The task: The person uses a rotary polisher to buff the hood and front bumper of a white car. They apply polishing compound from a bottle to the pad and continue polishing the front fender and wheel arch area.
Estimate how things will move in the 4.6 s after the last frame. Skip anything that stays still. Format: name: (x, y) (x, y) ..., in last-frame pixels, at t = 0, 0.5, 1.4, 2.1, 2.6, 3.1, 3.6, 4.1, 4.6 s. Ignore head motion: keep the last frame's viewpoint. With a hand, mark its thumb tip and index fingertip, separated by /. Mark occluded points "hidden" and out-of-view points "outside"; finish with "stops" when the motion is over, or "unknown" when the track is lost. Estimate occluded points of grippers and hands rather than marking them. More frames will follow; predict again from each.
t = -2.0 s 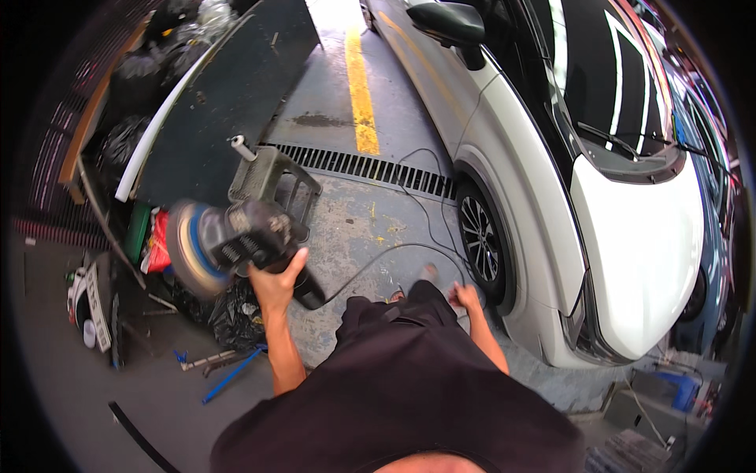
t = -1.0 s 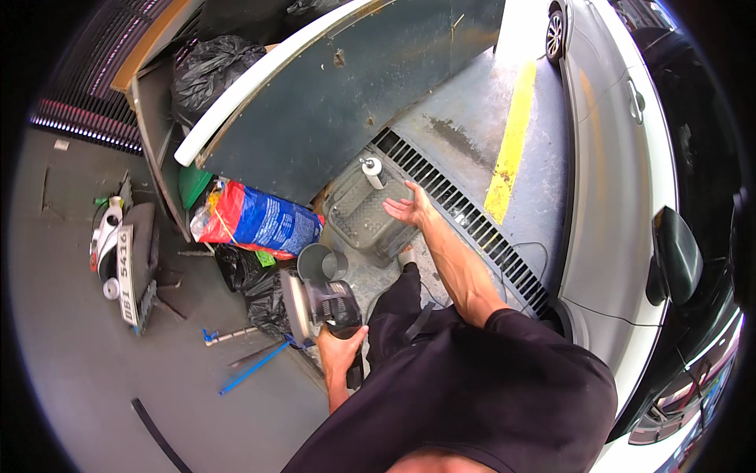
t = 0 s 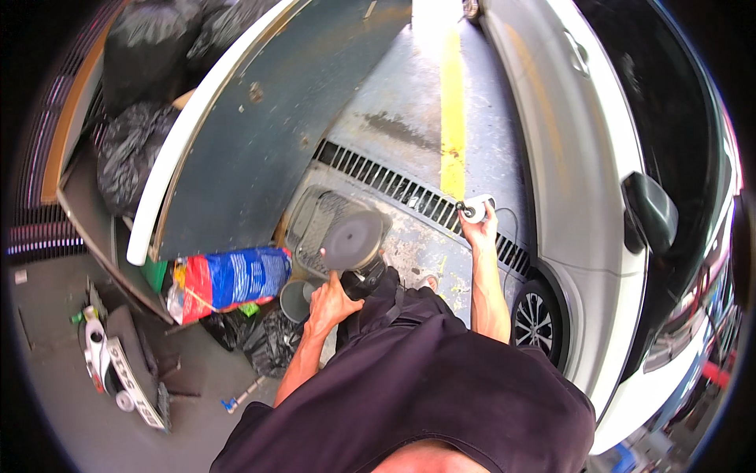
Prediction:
black electric polisher with round pad: (358, 254) (444, 259) (504, 280) (494, 282) (477, 289) (461, 285) (454, 285) (364, 281) (279, 343)
white polishing compound bottle: (477, 209) (598, 270) (618, 356) (599, 396) (569, 395) (534, 379) (550, 357) (433, 254) (332, 238)
left hand: (361, 301)/(330, 261) (430, 287)/(429, 264) (487, 298)/(494, 274) (470, 291)/(495, 258) (452, 295)/(488, 249) (433, 291)/(463, 246) (426, 296)/(437, 263) (365, 305)/(357, 291) (303, 356)/(278, 343)
right hand: (486, 200)/(477, 197) (585, 252)/(579, 230) (580, 317)/(615, 302) (571, 341)/(618, 326) (546, 338)/(586, 320) (512, 326)/(552, 306) (553, 325)/(564, 303) (455, 238)/(435, 236) (345, 224)/(329, 227)

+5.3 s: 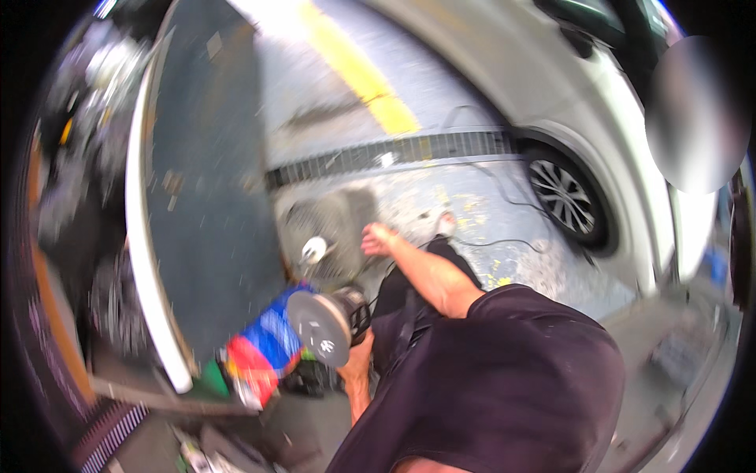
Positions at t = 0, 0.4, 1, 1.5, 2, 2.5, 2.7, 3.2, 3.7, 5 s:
black electric polisher with round pad: (334, 322) (447, 216) (643, 269) (613, 155) (568, 134) (621, 210) (633, 241) (636, 260) (621, 212) (524, 130)
left hand: (369, 326)/(339, 317) (474, 257)/(461, 232) (634, 284)/(644, 255) (611, 189)/(603, 166) (574, 167)/(577, 149) (610, 235)/(614, 220) (618, 260)/(623, 243) (616, 279)/(642, 263) (610, 230)/(628, 220) (521, 132)/(505, 114)
right hand: (360, 227)/(362, 228) (432, 266)/(421, 235) (597, 237)/(601, 238) (589, 169)/(596, 174) (566, 169)/(581, 160) (588, 216)/(607, 224) (600, 234)/(613, 242) (610, 252)/(614, 254) (579, 212)/(592, 214) (533, 161)/(541, 142)

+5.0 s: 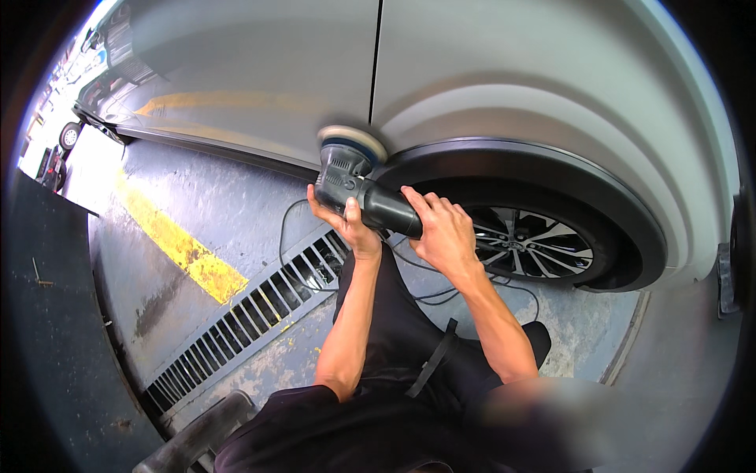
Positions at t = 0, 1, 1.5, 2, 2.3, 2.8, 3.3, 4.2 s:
black electric polisher with round pad: (358, 189) (368, 223) (420, 216) (619, 247) (634, 287) (585, 295) (608, 299) (678, 258)
left hand: (351, 199)/(309, 186) (354, 226)/(341, 217) (443, 234)/(380, 195) (622, 305)/(658, 278) (617, 326)/(651, 319) (577, 317)/(591, 315) (600, 326)/(621, 325) (670, 305)/(707, 285)
right hand: (418, 236)/(407, 188) (416, 252)/(402, 217) (456, 271)/(467, 226) (546, 280)/(576, 254) (582, 302)/(596, 279) (570, 308)/(580, 291) (582, 316)/(585, 292) (599, 290)/(628, 262)

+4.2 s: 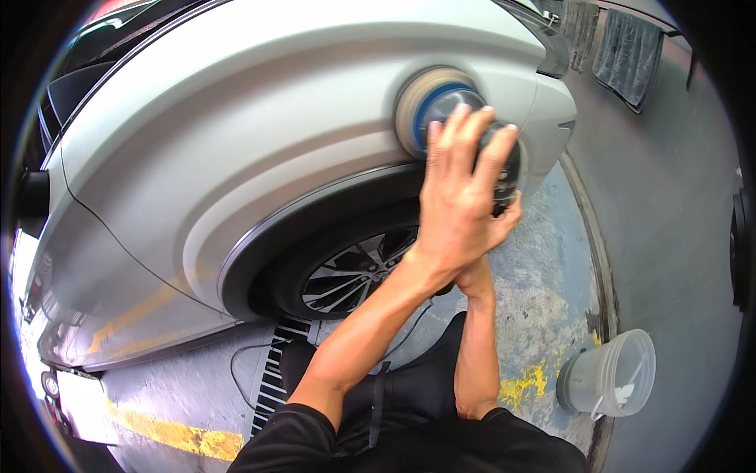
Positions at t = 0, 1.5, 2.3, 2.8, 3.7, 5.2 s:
black electric polisher with round pad: (470, 148) (292, 196) (139, 282) (207, 226) (66, 209) (525, 57)
left hand: (505, 196)/(509, 130) (342, 240)/(254, 181) (142, 278)/(97, 271) (245, 246)/(159, 199) unknown
right hand: (424, 261)/(445, 203) (330, 309)/(339, 246) (191, 327)/(193, 272) (251, 308)/(258, 262) (78, 297)/(85, 178) (569, 79)/(528, 68)

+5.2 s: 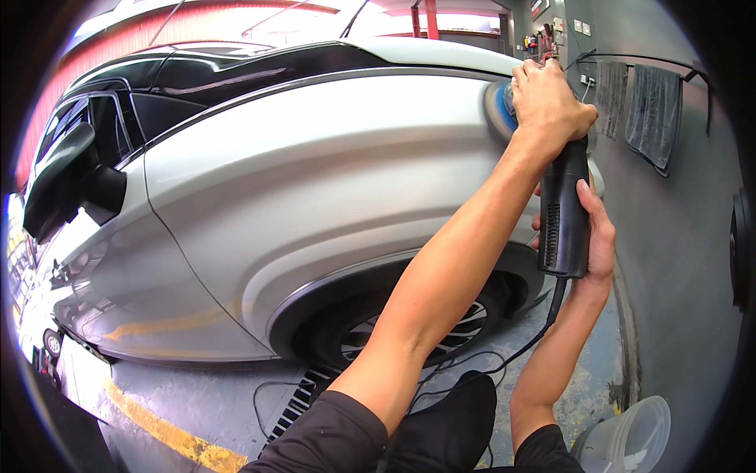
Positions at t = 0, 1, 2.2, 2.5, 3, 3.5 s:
black electric polisher with round pad: (555, 154) (194, 192) (559, 168) (557, 172) (487, 165) (358, 173)
left hand: (585, 113)/(549, 71) (190, 104)/(178, 88) (595, 142)/(572, 91) (600, 176)/(596, 129) (538, 177)/(535, 114) (393, 191)/(359, 113)
right hand: (585, 177)/(556, 166) (176, 239)/(219, 158) (583, 201)/(560, 185) (575, 226)/(557, 204) (492, 244)/(499, 205) (368, 279)/(397, 222)

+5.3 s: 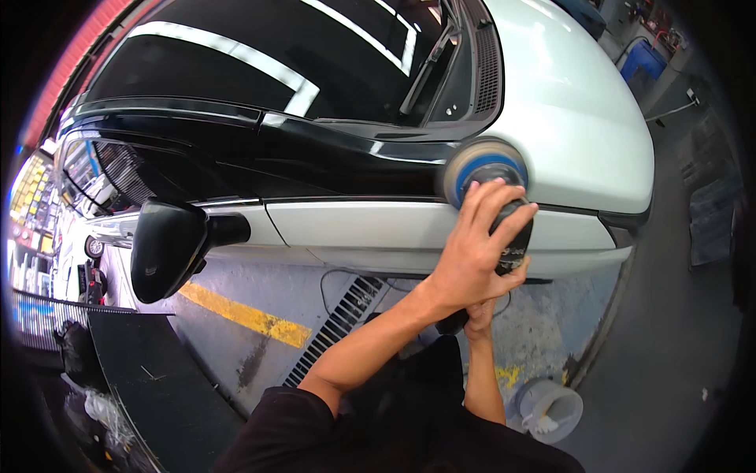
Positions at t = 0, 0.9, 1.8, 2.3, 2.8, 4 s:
black electric polisher with round pad: (490, 219) (482, 208) (430, 203) (326, 171) (353, 183) (437, 222)
left hand: (519, 260)/(535, 208) (527, 213)/(513, 142) (471, 217)/(451, 141) (362, 188)/(335, 108) (379, 215)/(365, 138) (459, 274)/(463, 229)
right hand: (469, 301)/(480, 256) (476, 286)/(465, 269) (435, 287)/(442, 257) (344, 274)/(355, 238) (351, 282)/(375, 243) (428, 295)/(435, 268)

